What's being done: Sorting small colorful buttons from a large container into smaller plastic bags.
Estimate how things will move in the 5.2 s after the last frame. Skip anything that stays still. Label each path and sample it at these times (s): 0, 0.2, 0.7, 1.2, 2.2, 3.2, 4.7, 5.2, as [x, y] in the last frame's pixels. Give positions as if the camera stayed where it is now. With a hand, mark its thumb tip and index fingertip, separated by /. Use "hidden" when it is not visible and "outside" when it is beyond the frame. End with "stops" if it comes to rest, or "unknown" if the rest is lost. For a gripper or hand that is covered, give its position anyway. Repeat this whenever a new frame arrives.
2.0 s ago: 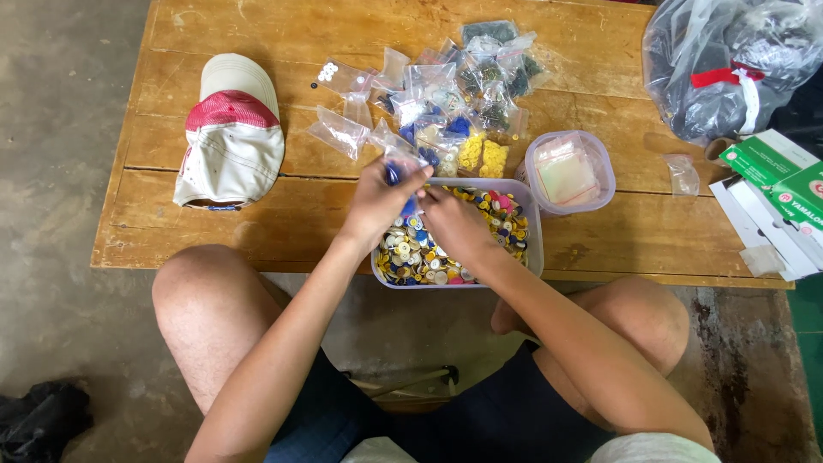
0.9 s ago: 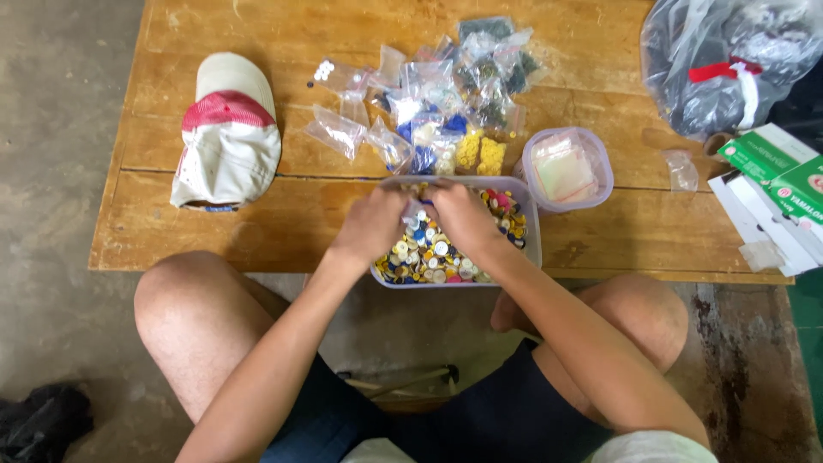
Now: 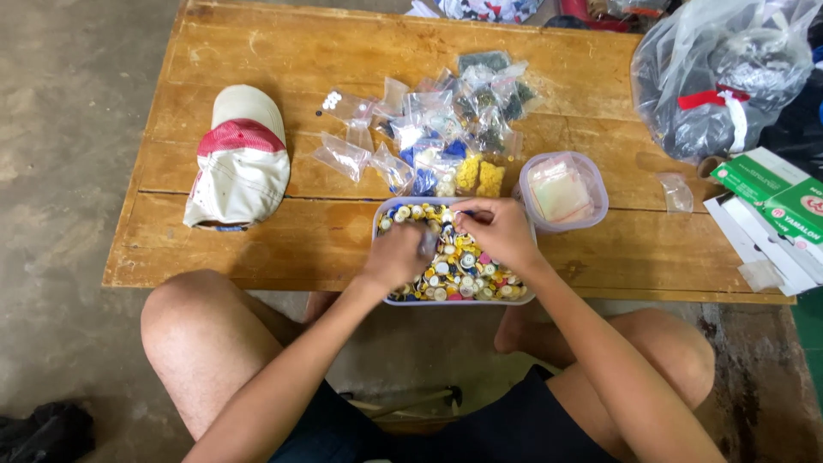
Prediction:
small plastic bag of blue buttons: [423, 240] [414, 218] [409, 213] [403, 207] [426, 220] [429, 225] [426, 221] [426, 232]
small blue button: hidden [466, 215] [439, 213] hidden hidden hidden hidden hidden
left hand: [423, 263]/[429, 251] [434, 235]/[434, 231] [433, 218]/[439, 210] [433, 206]/[433, 196] [451, 234]/[431, 231] [449, 241]/[433, 232] [449, 221]/[444, 217] [448, 245]/[442, 245]
right hand: [461, 223]/[453, 213] [468, 216]/[456, 213] [457, 192]/[442, 201] [439, 195]/[440, 193] [448, 216]/[450, 215] [476, 214]/[462, 195] [442, 220]/[427, 196] [447, 226]/[432, 196]

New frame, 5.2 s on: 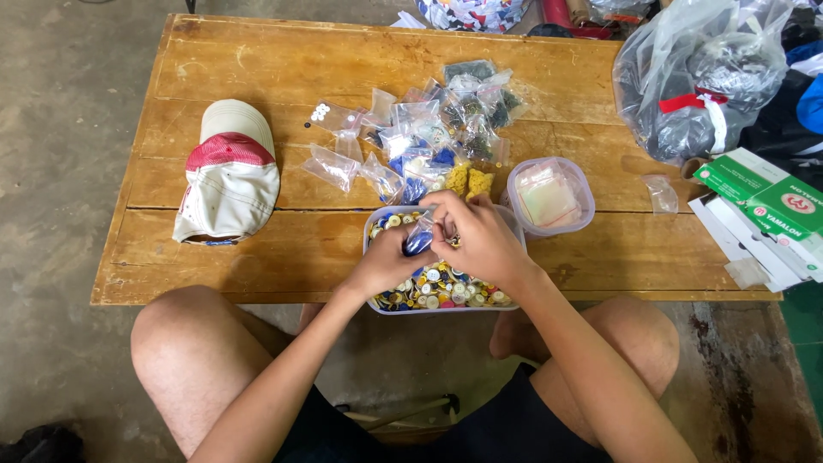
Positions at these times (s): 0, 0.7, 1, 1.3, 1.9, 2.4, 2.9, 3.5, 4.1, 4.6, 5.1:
small plastic bag of blue buttons: [419, 237] [419, 234] [411, 215] [377, 206] [384, 196] [377, 204] [375, 202] [370, 205] [381, 202] [382, 209] [389, 204]
left hand: [441, 249]/[435, 249] [443, 240]/[444, 238] [431, 217]/[430, 224] [392, 197]/[392, 211] [401, 176]/[406, 172] [395, 190]/[396, 185] [397, 195]/[397, 199] [389, 195]/[395, 203] [403, 190]/[409, 200] [406, 193]/[410, 203] [410, 203]/[406, 206]
right hand: [440, 230]/[424, 201] [434, 227]/[421, 175] [451, 201]/[449, 180] [433, 245]/[433, 234] [412, 264]/[407, 253] [429, 239]/[426, 234] [415, 238]/[417, 230] [446, 232]/[446, 232] [416, 247]/[422, 241] [420, 253]/[418, 246] [419, 250]/[418, 248]

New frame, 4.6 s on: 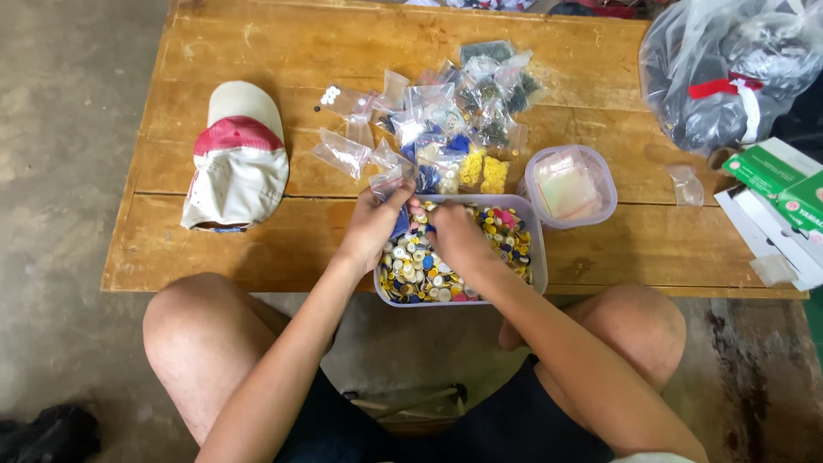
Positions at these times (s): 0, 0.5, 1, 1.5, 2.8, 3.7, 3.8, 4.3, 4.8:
small plastic bag of blue buttons: [392, 198] [402, 192] [416, 208] [431, 217] [464, 200] [460, 177] stops
left hand: [417, 181]/[421, 192] [421, 192]/[416, 195] [435, 213]/[437, 213] [456, 226]/[454, 228] [460, 210]/[453, 192] [438, 270]/[442, 238] [438, 271]/[443, 239] [427, 253]/[439, 244] [449, 261]/[448, 229]
right hand: [430, 244]/[428, 236] [429, 241]/[428, 238] [451, 213]/[444, 208] [452, 215]/[444, 206] [477, 185]/[471, 173] [470, 180]/[461, 183] [469, 181]/[467, 187] [532, 169]/[541, 171] [525, 201]/[535, 208]

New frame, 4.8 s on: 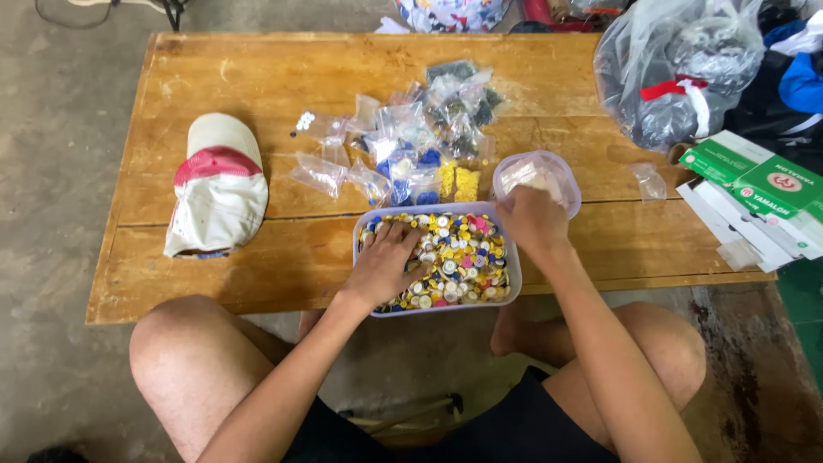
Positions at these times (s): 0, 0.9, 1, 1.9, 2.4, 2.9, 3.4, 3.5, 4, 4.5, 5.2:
small clear zip bag: [530, 184] [408, 207] [406, 207] [412, 211] [384, 227] [383, 225] [387, 227] [387, 228] [395, 243] [404, 230] [389, 218]
left hand: [426, 267]/[424, 237] [403, 197]/[400, 195] [394, 197]/[394, 204] [398, 196]/[412, 196] [394, 196]/[409, 209] [391, 195]/[411, 216] [400, 201]/[414, 204] [400, 203]/[411, 205] [410, 223]/[416, 220] [414, 216]/[419, 213] [383, 191]/[403, 214]
right hand: [496, 205]/[507, 211] [431, 198]/[428, 185] [427, 192]/[425, 183] [418, 195]/[416, 195] [412, 204]/[406, 189] [413, 209]/[408, 200] [415, 215]/[410, 204] [413, 218]/[411, 198] [415, 242]/[404, 232] [438, 220]/[424, 199] [418, 247]/[410, 231]

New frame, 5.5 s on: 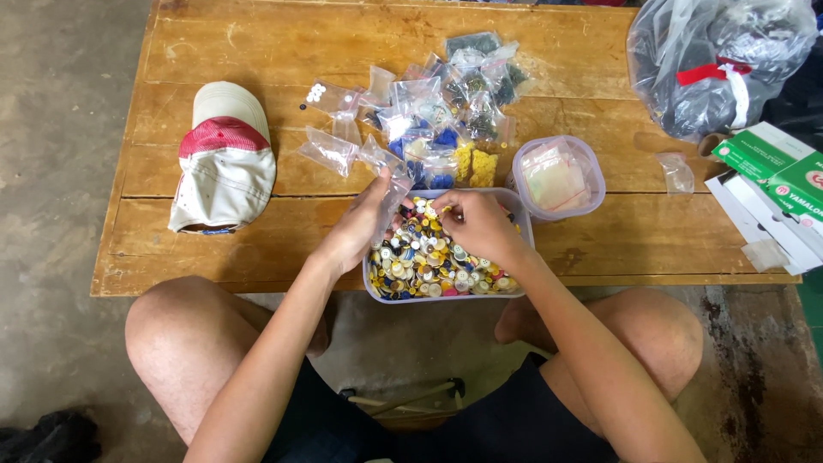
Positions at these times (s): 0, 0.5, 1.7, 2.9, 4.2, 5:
small clear zip bag: [391, 199] [408, 205] [403, 204] [407, 201] [418, 225] [420, 232]
left hand: [387, 165]/[413, 191] [406, 188]/[417, 211] [418, 218]/[423, 193] [442, 214]/[435, 188] [419, 226]/[426, 222] [424, 238]/[429, 230]
right hand: [443, 216]/[432, 205] [430, 235]/[427, 223] [436, 214]/[425, 201] [436, 201]/[422, 191] [442, 228]/[439, 222] [446, 215]/[442, 210]

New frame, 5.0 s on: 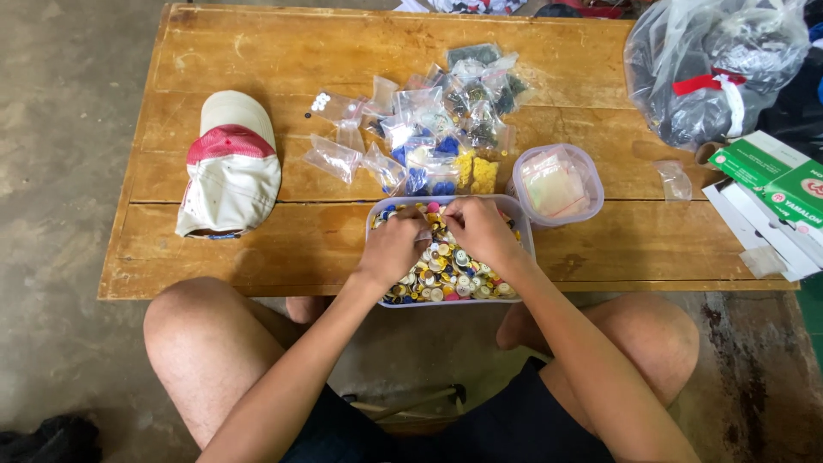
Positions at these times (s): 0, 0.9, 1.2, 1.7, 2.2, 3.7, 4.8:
small clear zip bag: [422, 237] [398, 214] [401, 219] [402, 214] [404, 231] [432, 219] [402, 215]
left hand: [426, 243]/[431, 235] [426, 220]/[433, 215] [427, 231]/[433, 223] [432, 220]/[435, 209] [410, 234]/[425, 229] [456, 227]/[454, 227] [414, 222]/[418, 189]
right hand: [447, 220]/[443, 216] [448, 211]/[442, 202] [451, 216]/[450, 205] [437, 227]/[440, 216] [456, 225]/[454, 213] [466, 235]/[462, 228] [430, 220]/[426, 210]

